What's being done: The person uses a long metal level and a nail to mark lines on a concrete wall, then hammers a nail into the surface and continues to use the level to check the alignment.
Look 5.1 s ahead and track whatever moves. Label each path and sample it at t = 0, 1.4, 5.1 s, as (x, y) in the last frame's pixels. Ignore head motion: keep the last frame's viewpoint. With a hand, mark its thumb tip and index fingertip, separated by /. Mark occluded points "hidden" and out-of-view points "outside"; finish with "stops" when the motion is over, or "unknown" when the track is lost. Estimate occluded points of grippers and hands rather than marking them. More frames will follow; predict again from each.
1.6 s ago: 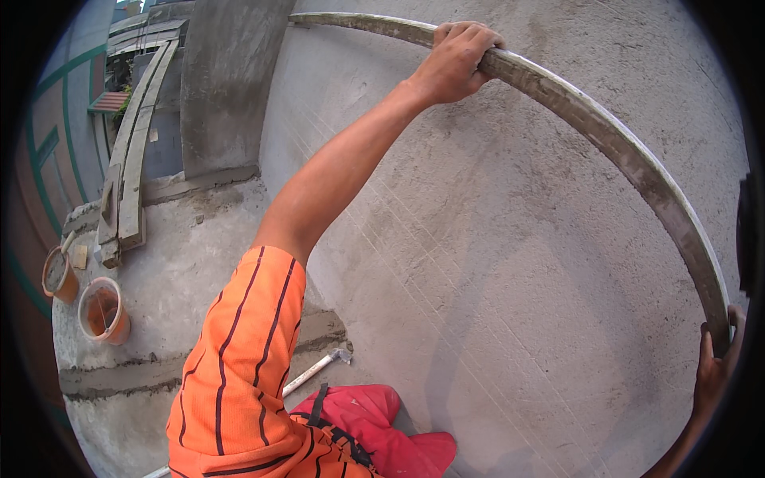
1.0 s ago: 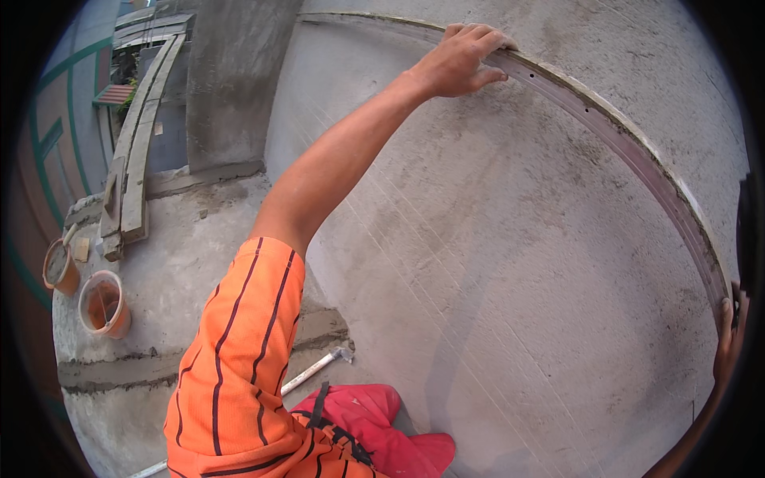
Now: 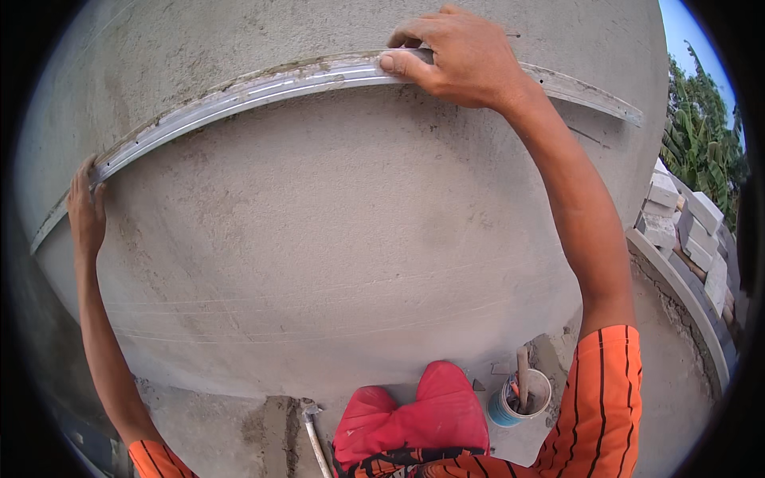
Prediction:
long metal level: (299, 79) (179, 124) (474, 73)
right hand: (390, 67)/(405, 46) (416, 89)/(405, 57) (594, 146)/(595, 159)

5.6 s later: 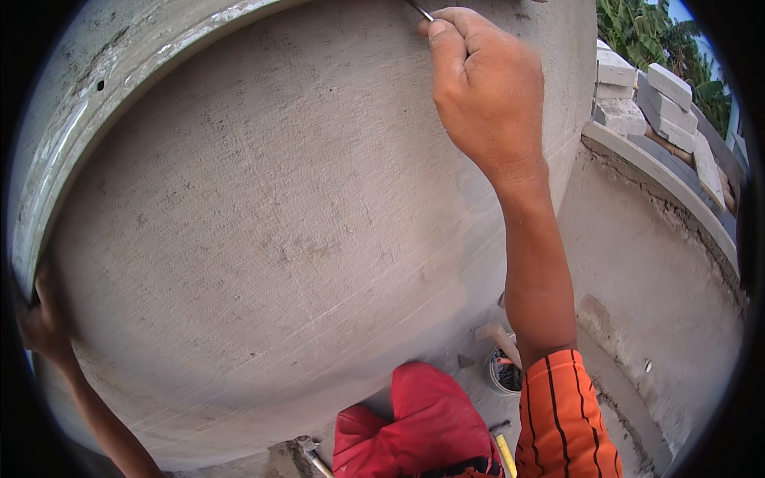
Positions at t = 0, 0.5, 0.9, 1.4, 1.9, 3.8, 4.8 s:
long metal level: (103, 94) (85, 122) (52, 180) (35, 283) (36, 228) (56, 172) hidden
steel nail: (422, 12) (431, 7) (367, 11) (87, 272) (44, 341) (342, 44) hidden
right hand: (448, 22)/(445, 26) (451, 29)/(442, 24) (363, 34)/(370, 50) (98, 281)/(99, 257) (59, 343)/(49, 343) (430, 53)/(357, 31) (39, 318)/(39, 325)

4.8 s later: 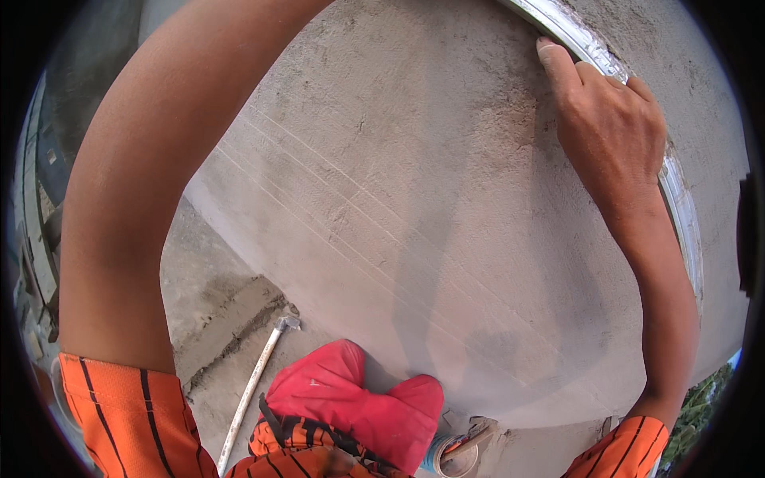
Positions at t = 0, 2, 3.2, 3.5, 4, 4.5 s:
long metal level: (571, 30) hidden hidden (616, 108) (591, 78) (523, 10)
steel nail: hidden hidden hidden (628, 312) (584, 286) (600, 280)
right hand: (582, 79)/(555, 56) (678, 325)/(678, 315) (670, 348)/(678, 335) (620, 330)/(629, 316) (589, 298)/(593, 289) (596, 297)/(605, 284)

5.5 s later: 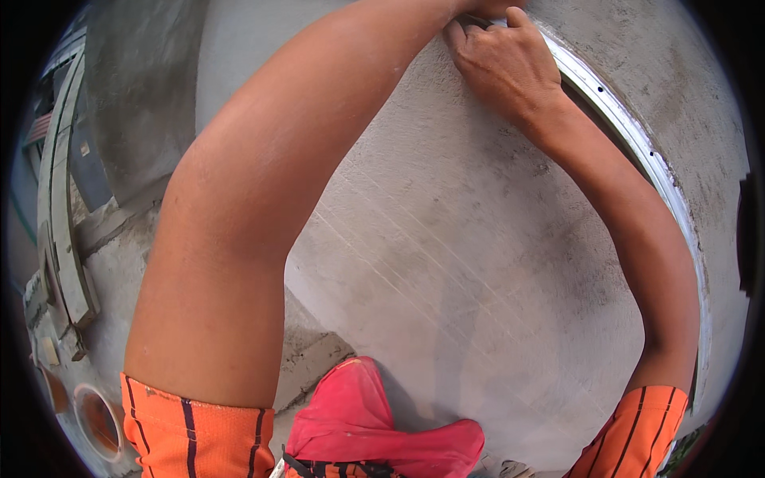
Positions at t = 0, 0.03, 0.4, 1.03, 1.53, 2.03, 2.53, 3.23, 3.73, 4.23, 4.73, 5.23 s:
long metal level: (598, 93) (596, 92) (624, 121) (620, 123) (612, 139) (511, 369) (494, 345) (609, 341) (591, 366) (583, 366) (617, 335) (603, 348)
steel nail: hidden hidden hidden (665, 247) (727, 304) hidden (676, 432) (667, 441) (672, 429) (685, 415) (691, 394) hidden
left hand: outside outside outside outside outside outside (364, 13)/(337, 34) (610, 215)/(588, 210) (603, 205)/(588, 211) (596, 201)/(588, 208) (620, 229)/(599, 235) (599, 218)/(581, 226)
right hand: (472, 39)/(479, 44) (467, 33)/(476, 39) (522, 63)/(527, 68) (680, 275)/(673, 254) (711, 333)/(724, 309) unknown

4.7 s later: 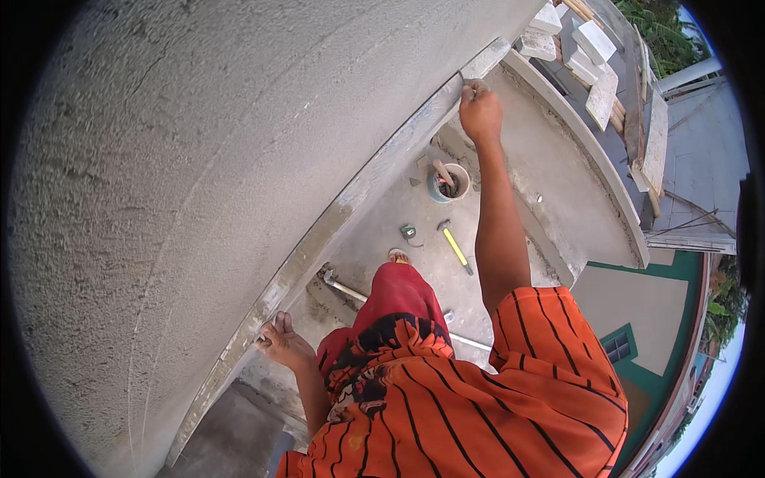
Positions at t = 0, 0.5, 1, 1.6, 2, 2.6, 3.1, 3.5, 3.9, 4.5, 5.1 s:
long metal level: (317, 239) (326, 220) (310, 245) (245, 324) (241, 336) (237, 339) (224, 336) (232, 334) (215, 340) (188, 395) (191, 416)
steel nail: (464, 79) (502, 58) (456, 83) (230, 363) (224, 359) (252, 339) (199, 390) (383, 175) (373, 249) (308, 363) (233, 420)
left hand: (264, 323)/(268, 327) (259, 325)/(263, 329) (265, 322)/(272, 324) (278, 294)/(271, 293) (287, 296)/(279, 297) (293, 293)/(288, 291) (285, 292)/(290, 291) (283, 292)/(281, 291) (288, 288)/(285, 284) (206, 411)/(207, 406) (189, 429)/(190, 425)
right hand: (468, 89)/(470, 87) (506, 71)/(505, 70) (455, 96)/(460, 92) (243, 376)/(235, 367) (241, 358)/(237, 355) (271, 338)/(268, 331) (216, 388)/(210, 388) (400, 191)/(408, 177) (390, 261)/(385, 252) (315, 368)/(315, 363) (239, 423)/(237, 419)

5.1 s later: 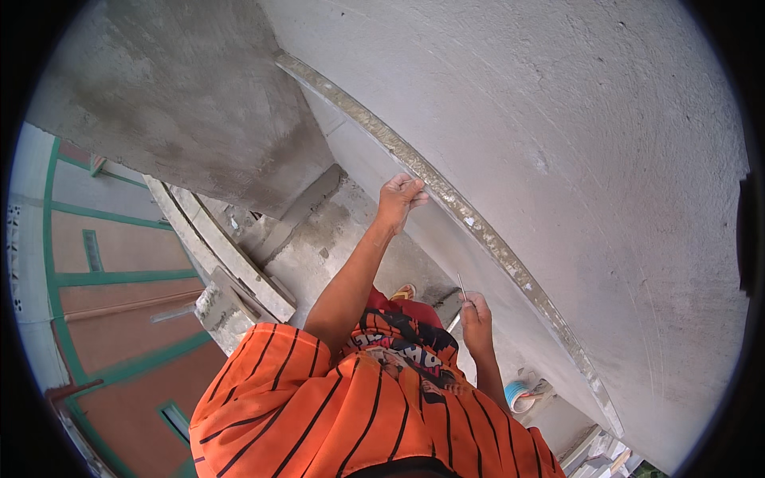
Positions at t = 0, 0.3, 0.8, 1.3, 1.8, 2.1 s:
long metal level: (466, 217) (437, 174) (330, 66) (327, 71) (431, 180) (459, 210)
steel nail: (461, 287) (367, 138) hidden hidden hidden hidden
left hand: (420, 181)/(419, 181) (428, 190)/(427, 183) (449, 202)/(450, 191) (449, 202)/(450, 194) (440, 199)/(432, 199) (432, 195)/(425, 195)
right hand: (467, 303)/(462, 294) (374, 162)/(376, 141) (297, 67)/(303, 57) (309, 72)/(308, 63) (445, 211)/(441, 179) (517, 301)/(521, 276)

